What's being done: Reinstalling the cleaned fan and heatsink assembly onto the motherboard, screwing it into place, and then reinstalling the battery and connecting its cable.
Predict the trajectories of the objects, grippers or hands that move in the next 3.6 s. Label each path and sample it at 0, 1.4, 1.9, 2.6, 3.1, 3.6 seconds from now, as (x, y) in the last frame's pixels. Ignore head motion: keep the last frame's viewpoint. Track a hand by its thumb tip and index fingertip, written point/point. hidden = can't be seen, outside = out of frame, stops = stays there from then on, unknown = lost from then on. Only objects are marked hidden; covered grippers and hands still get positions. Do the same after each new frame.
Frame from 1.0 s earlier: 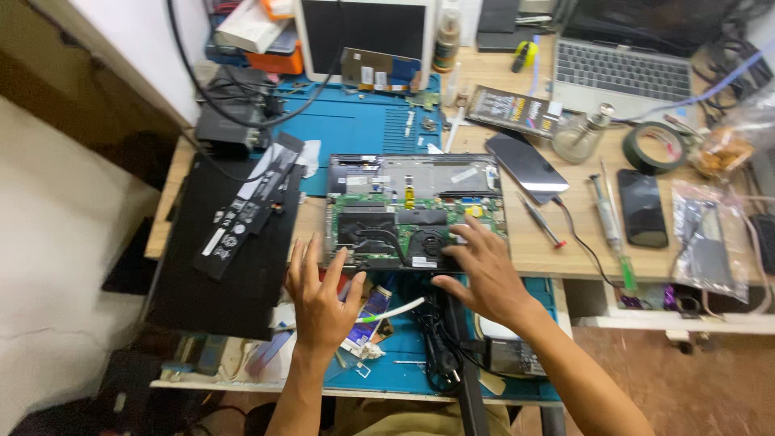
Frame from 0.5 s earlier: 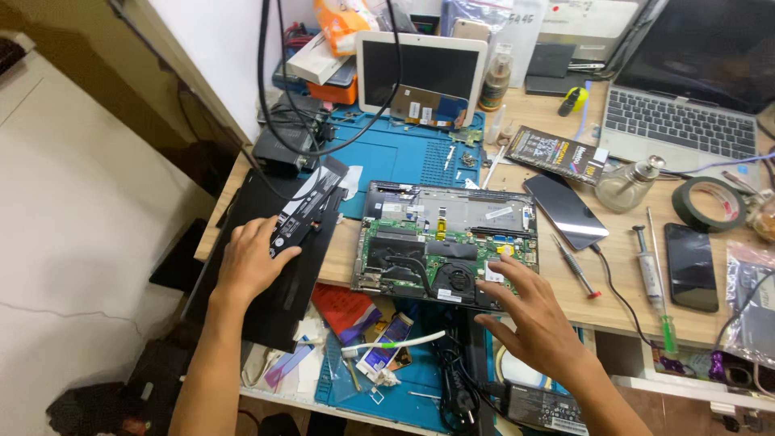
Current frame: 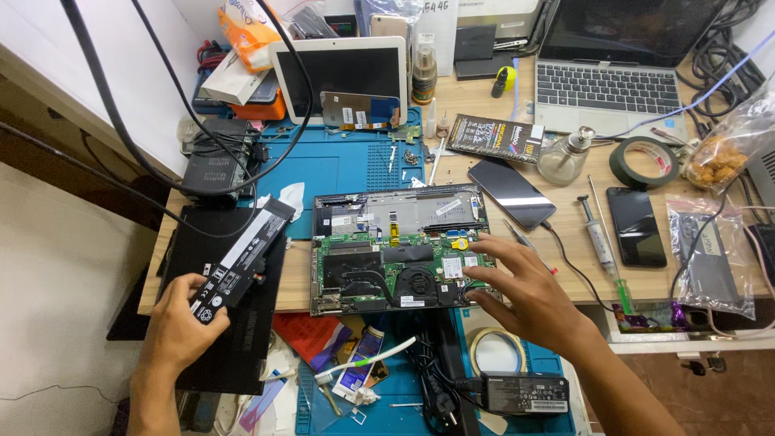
black laptop battery with white labels: (242, 260) (380, 221) (378, 213) stops
left hand: (221, 313)/(202, 281) (310, 217)/(301, 196) (325, 220)/(317, 200) (336, 229)/(320, 202) (336, 230)/(320, 204) (338, 236)/(322, 209)
right hand: (470, 297)/(465, 275) (440, 235)/(425, 213) (433, 226)/(419, 203) stops

